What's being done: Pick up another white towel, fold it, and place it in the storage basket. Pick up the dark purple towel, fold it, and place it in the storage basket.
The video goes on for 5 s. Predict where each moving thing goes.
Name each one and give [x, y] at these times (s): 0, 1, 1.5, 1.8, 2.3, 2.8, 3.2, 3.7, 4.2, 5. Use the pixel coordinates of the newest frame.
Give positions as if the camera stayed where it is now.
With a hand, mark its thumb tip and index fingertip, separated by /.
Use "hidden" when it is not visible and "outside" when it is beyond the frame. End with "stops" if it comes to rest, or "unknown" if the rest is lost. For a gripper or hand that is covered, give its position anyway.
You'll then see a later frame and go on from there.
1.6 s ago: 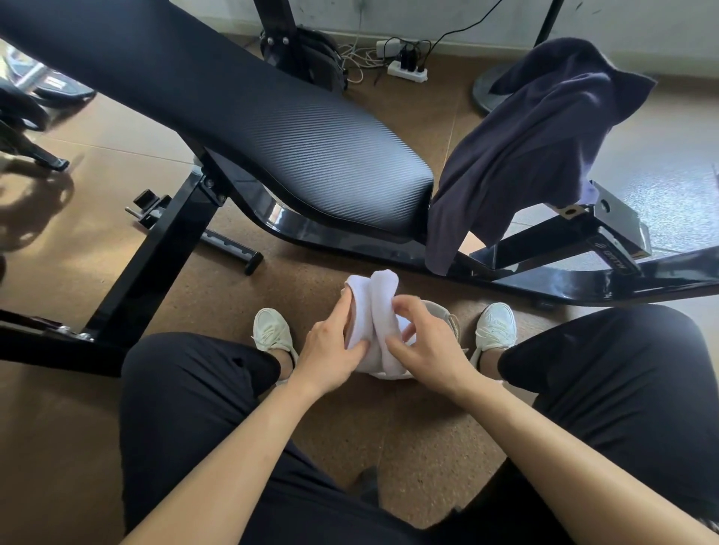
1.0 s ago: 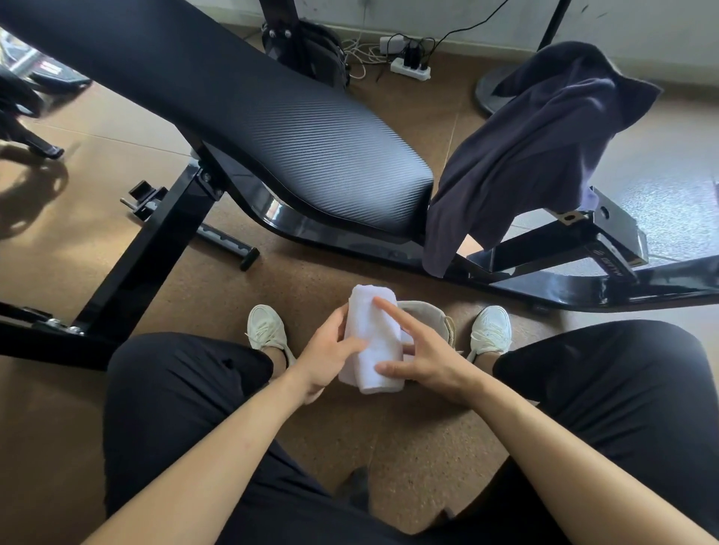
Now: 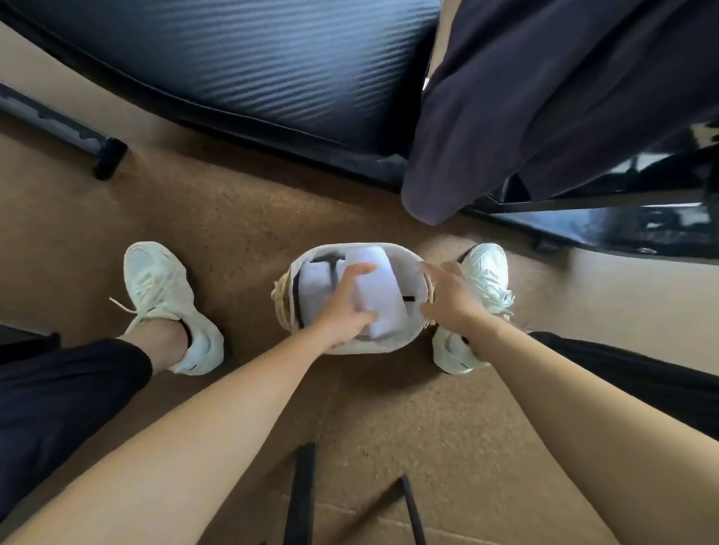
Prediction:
white towel: [376, 291] [390, 292] [391, 290] [393, 305] stops
dark purple towel: [539, 84] [539, 84] [539, 84] [539, 84] [539, 84] outside outside [299, 211] [331, 355] [310, 409]
left hand: [377, 311]/[369, 263] [383, 316]/[379, 271] [387, 310]/[379, 263] [370, 299]/[357, 262] [510, 202]/[490, 172] outside unknown
right hand: [420, 304]/[414, 263] [412, 307]/[415, 263] [414, 313]/[414, 264] [429, 305]/[425, 284] outside unknown

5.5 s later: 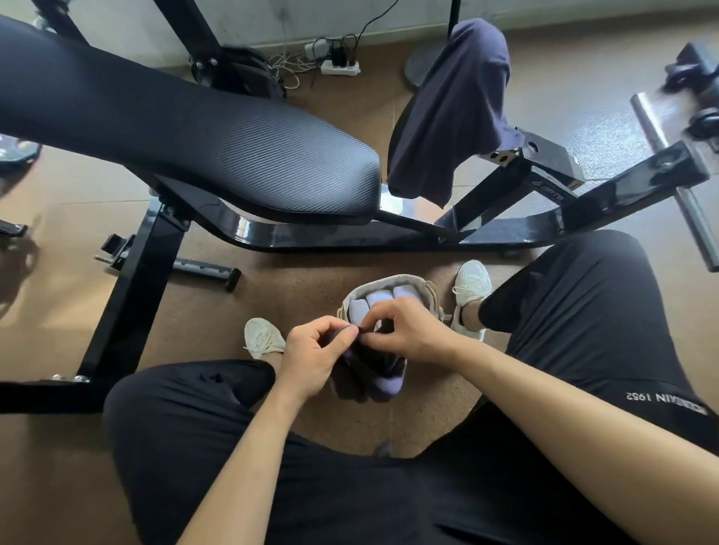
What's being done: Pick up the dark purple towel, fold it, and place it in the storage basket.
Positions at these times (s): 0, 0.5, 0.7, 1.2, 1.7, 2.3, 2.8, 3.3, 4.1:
dark purple towel: [368, 369] [384, 315] [395, 307] [381, 302] [363, 351] [368, 350] [371, 367] [376, 352] [357, 367]
left hand: [350, 332]/[354, 333] [316, 337]/[321, 328] [314, 333]/[317, 326] [301, 314]/[309, 316] [336, 322]/[339, 321] [356, 328]/[360, 312] [343, 327]/[343, 317] [349, 328]/[346, 313] [322, 329]/[323, 323]
right hand: [362, 336]/[363, 335] [398, 279]/[396, 279] [426, 248]/[422, 249] [427, 254]/[426, 245] [384, 312]/[379, 298] [360, 328]/[363, 312] [371, 313]/[374, 307] [375, 330]/[346, 320] [349, 350]/[351, 345]

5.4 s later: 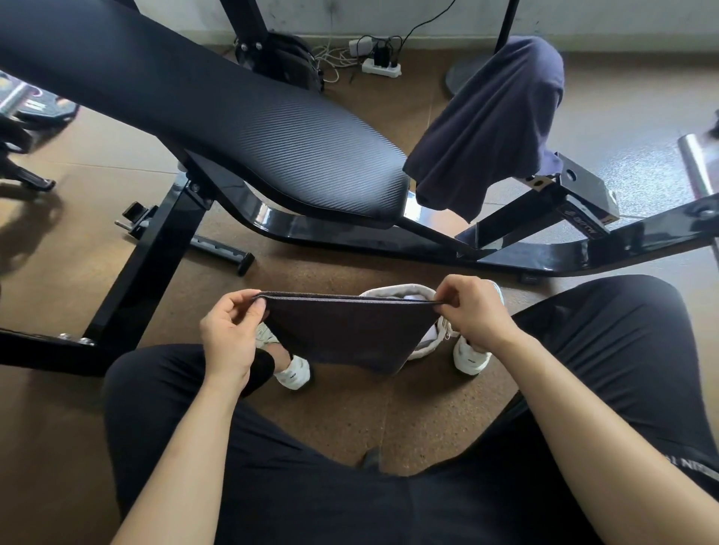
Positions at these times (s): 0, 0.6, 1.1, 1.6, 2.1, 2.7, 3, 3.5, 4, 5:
dark purple towel: [351, 329] [372, 315] [377, 330] [371, 346] [359, 335] [364, 328] [381, 329] [373, 350] [333, 331] [353, 320]
left hand: [260, 304]/[261, 292] [278, 306]/[277, 303] [322, 312]/[321, 314] [360, 325]/[357, 315] [347, 325]/[344, 317] [314, 314]/[310, 310] [354, 341]/[343, 314] [367, 315]/[371, 312] [267, 280]/[277, 283] [273, 293]/[274, 302]
right hand: [438, 305]/[436, 302] [448, 272]/[446, 280] [413, 283]/[409, 286] [377, 324]/[363, 313] [388, 317]/[397, 282] [398, 301]/[392, 297] [386, 307]/[376, 301] [384, 339]/[382, 331] [402, 359]/[397, 355] [426, 280]/[424, 285]

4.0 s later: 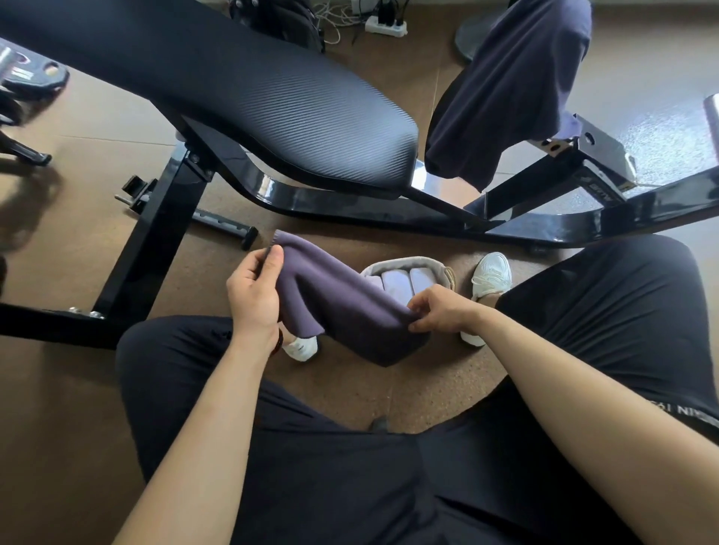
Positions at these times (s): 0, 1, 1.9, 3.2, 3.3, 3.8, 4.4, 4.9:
dark purple towel: [343, 301] [362, 290] [372, 299] [368, 275] stops
left hand: [275, 249]/[286, 252] [281, 263]/[283, 272] [381, 296]/[367, 284] [344, 277]/[316, 242] [350, 288]/[324, 239] [327, 273]/[337, 253] [360, 296]/[347, 257] [334, 288]/[340, 258]
right hand: [411, 329]/[407, 325] [437, 249]/[435, 254] [393, 297]/[375, 273] [392, 303]/[387, 255] [396, 301]/[393, 255] [394, 295]/[392, 257] [394, 296]/[392, 254] [397, 283]/[392, 254]

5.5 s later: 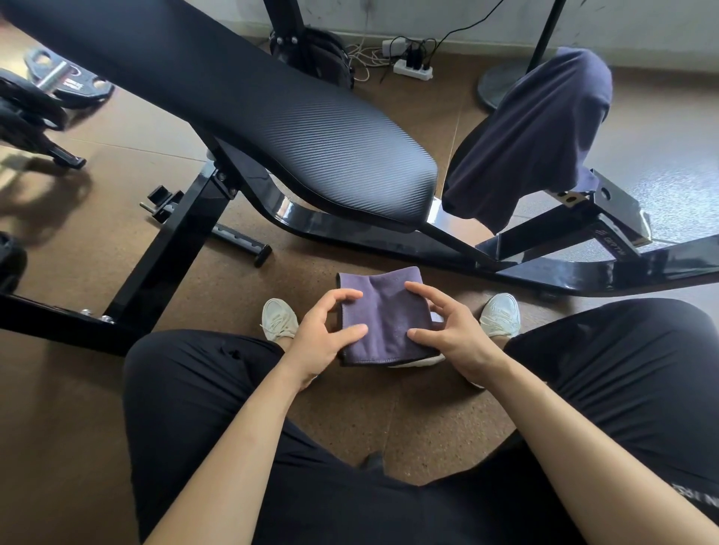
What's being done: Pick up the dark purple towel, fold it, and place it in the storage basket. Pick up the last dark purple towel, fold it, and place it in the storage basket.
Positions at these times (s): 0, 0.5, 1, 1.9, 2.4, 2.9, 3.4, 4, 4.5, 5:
dark purple towel: [385, 317] [379, 316] [387, 322] [397, 317] [383, 328] stops
dark purple towel: [534, 136] [534, 136] [534, 136] [534, 136] [534, 136] [534, 136] [534, 136] [534, 136] [557, 111] [563, 108]
left hand: [365, 327]/[362, 295] [385, 336]/[372, 294] [378, 338]/[374, 299] [363, 317]/[358, 310] [356, 320]/[358, 313] [356, 321]/[356, 313] [363, 317]/[364, 313] [441, 212]/[446, 208] [541, 137]/[530, 124] [516, 81]/[519, 83]
right hand: [406, 333]/[405, 285] [388, 342]/[392, 284] [391, 349]/[392, 287] [395, 325]/[396, 294] [382, 338]/[383, 307] [377, 339]/[375, 311] [391, 305]/[385, 294] [509, 179]/[516, 186] [583, 127]/[591, 105] [607, 89]/[623, 97]

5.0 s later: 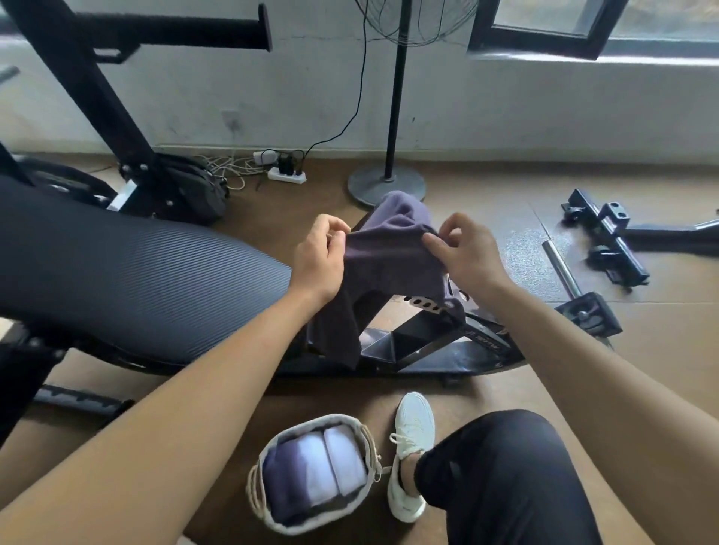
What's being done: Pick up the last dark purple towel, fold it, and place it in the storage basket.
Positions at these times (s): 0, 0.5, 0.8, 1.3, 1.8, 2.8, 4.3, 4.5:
dark purple towel: [388, 258] [333, 340] [309, 418] [292, 452] [325, 483] [324, 444] [326, 441] [319, 438]
left hand: [340, 232]/[345, 233] [273, 337]/[268, 357] [177, 410]/[183, 430] [131, 483]/[137, 495] [259, 519]/[262, 498] [225, 486]/[229, 491] [222, 492]/[228, 492] [249, 487]/[251, 468]
right hand: [422, 234]/[438, 241] [407, 346]/[401, 334] [367, 424]/[360, 416] [334, 489]/[333, 484] [265, 501]/[261, 505] [333, 405]/[324, 417] [291, 427]/[291, 432] [279, 458]/[279, 457]

